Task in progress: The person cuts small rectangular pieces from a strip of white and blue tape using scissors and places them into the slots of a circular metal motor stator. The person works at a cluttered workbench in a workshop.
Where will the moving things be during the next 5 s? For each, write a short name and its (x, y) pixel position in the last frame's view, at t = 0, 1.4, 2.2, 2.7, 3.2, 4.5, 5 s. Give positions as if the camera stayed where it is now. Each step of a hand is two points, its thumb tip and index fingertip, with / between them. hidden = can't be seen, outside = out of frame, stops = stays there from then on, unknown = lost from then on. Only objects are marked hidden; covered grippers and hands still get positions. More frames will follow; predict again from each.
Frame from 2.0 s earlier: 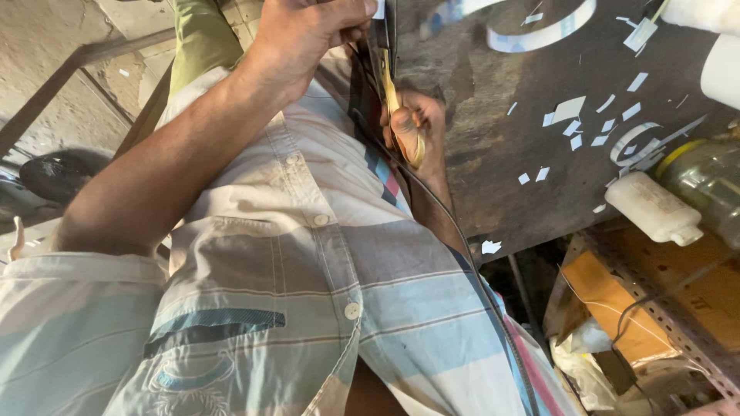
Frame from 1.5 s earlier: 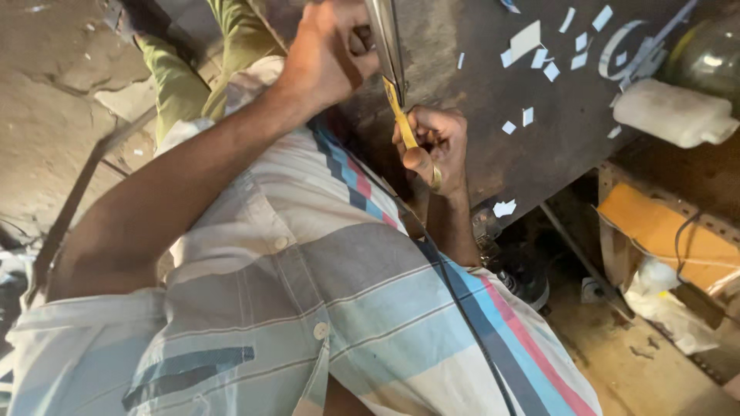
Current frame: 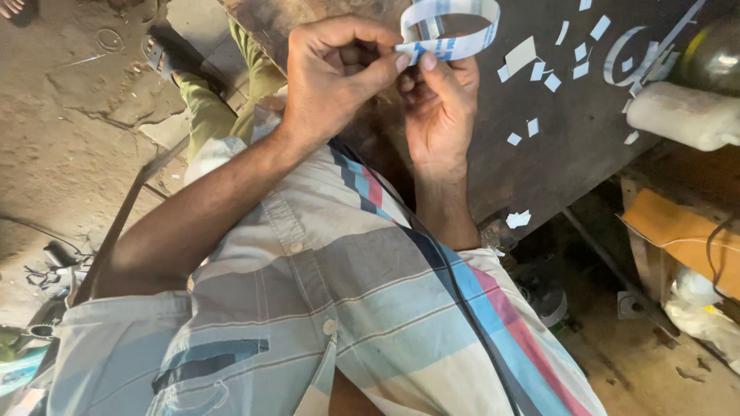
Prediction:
brass-handled scissors: hidden (424, 106) (430, 85) (437, 84) (437, 84) (437, 84) (404, 94)
curled white and blue tape strip: (451, 39) hidden hidden outside (442, 36) (448, 35) hidden
right hand: (432, 56)/(432, 44) (442, 166)/(406, 159) (419, 142)/(430, 130) (454, 10)/outside (456, 37)/(452, 34) (471, 59)/(492, 34) (421, 156)/(425, 138)

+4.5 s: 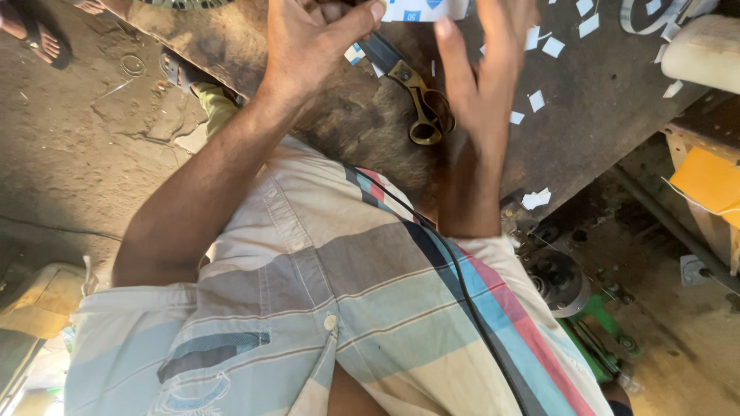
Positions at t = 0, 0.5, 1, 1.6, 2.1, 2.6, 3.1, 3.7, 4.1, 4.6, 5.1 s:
brass-handled scissors: (402, 75) (398, 78) (392, 83) (384, 75) (431, 74) outside stops
curled white and blue tape strip: (423, 9) hidden hidden hidden hidden hidden (472, 26) (435, 29) outside (439, 9) (439, 10)
left hand: (375, 8)/outside outside outside outside (343, 29)/(348, 18) (348, 32)/(353, 19) (391, 71)/(399, 59) (374, 55)/(381, 44) (366, 5)/outside (378, 25)/(369, 12) (372, 25)/(363, 12)
right hand: (454, 32)/outside (428, 139)/(430, 119) (421, 139)/(387, 141) (374, 124)/(389, 139) (427, 131)/(444, 112) outside (514, 38)/(506, 23) (497, 23)/(482, 6) outside outside outside

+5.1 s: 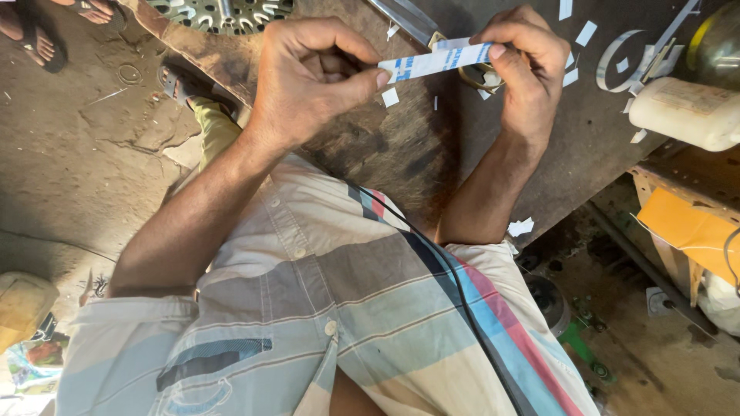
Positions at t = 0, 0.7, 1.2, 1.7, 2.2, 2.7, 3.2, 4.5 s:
brass-handled scissors: (435, 40) (435, 52) (432, 94) (412, 124) (409, 110) (425, 95) (431, 88) (434, 84)
curled white and blue tape strip: (437, 61) (405, 14) (408, 17) (412, 33) (461, 56) (505, 77) (505, 77) (447, 49)
left hand: (380, 74)/(373, 63) (372, 15)/(363, 2) (378, 10)/(372, 9) (398, 23)/(393, 22) (396, 36)/(393, 33) (367, 59)/(374, 44) (357, 59)/(368, 49) (413, 55)/(411, 43)
right hand: (492, 49)/(483, 37) (464, 101)/(465, 78) (462, 163)/(450, 155) (441, 180)/(402, 172) (401, 157)/(399, 158) (407, 136)/(425, 135) (559, 118)/(555, 97) (446, 142)/(450, 113)

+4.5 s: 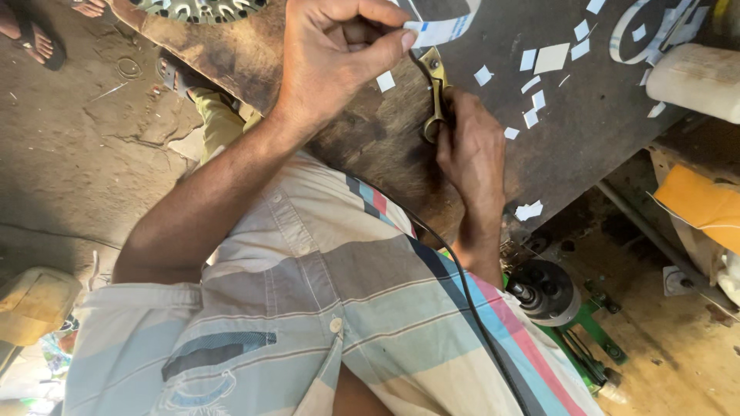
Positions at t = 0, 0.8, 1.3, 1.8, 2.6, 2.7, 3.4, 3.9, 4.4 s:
brass-handled scissors: (432, 65) (404, 105) (397, 103) (426, 65) stops
curled white and blue tape strip: (445, 25) (440, 2) (449, 3) (495, 76) stops
dark brown metal stator: hidden hidden hidden hidden outside outside outside (210, 85) (207, 44)
grey stator with lined slots: (199, 8) (199, 8) (199, 8) (199, 8) (199, 8) outside outside outside outside
left hand: (406, 36)/(403, 22) outside (382, 1)/(381, 1) (355, 35)/(363, 25) (159, 66)/(155, 38) outside outside outside/(169, 14) (202, 21)/outside
right hand: (448, 126)/(452, 95) (423, 169)/(393, 156) (382, 150)/(392, 156) (456, 124)/(463, 101) outside outside outside outside (215, 23)/(205, 8)

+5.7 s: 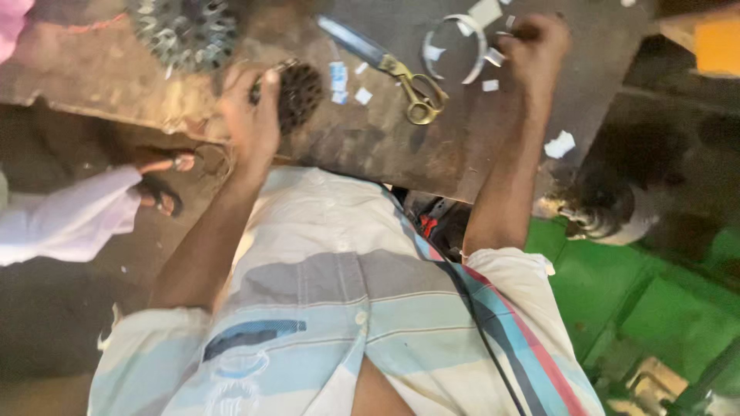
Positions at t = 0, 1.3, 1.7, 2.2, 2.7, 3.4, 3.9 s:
dark brown metal stator: (291, 95) (298, 73) (297, 75) (286, 90) (279, 87) (276, 82) (283, 78)
small white tape piece: hidden hidden hidden hidden (494, 46) (294, 72) (301, 69)
left hand: (272, 72)/(271, 75) (288, 69)/(290, 65) (284, 68)/(286, 68) (276, 94)/(266, 83) (272, 86)/(260, 85) (263, 71)/(258, 41) (266, 74)/(273, 42)
right hand: (501, 35)/(506, 31) (308, 85)/(309, 75) (305, 74)/(316, 52) (509, 51)/(513, 40) (493, 46)/(501, 37) (298, 89)/(299, 76) (308, 77)/(310, 77)

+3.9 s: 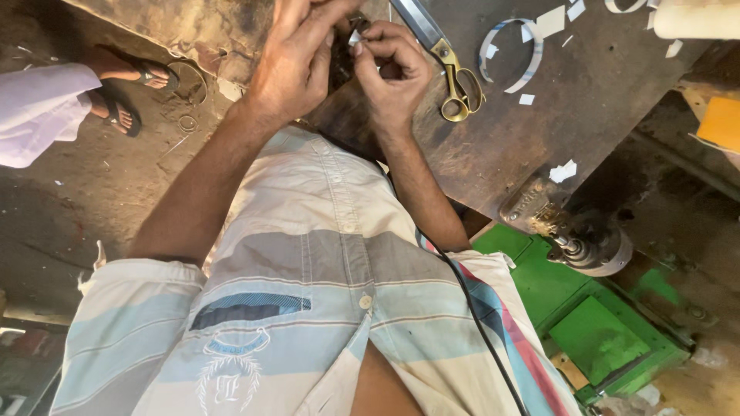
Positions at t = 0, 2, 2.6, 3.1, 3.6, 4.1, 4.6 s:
dark brown metal stator: (343, 49) (289, 56) (296, 55) (314, 59) (339, 44) (340, 42) (341, 37)
small white tape piece: hidden hidden (553, 40) (542, 41) (353, 42) (343, 37) (344, 36)
left hand: (322, 36)/(343, 7) (276, 46)/(265, 43) (287, 44)/(276, 37) (313, 30)/(306, 24) (317, 28)/outside (318, 35)/outside (323, 38)/(327, 24)

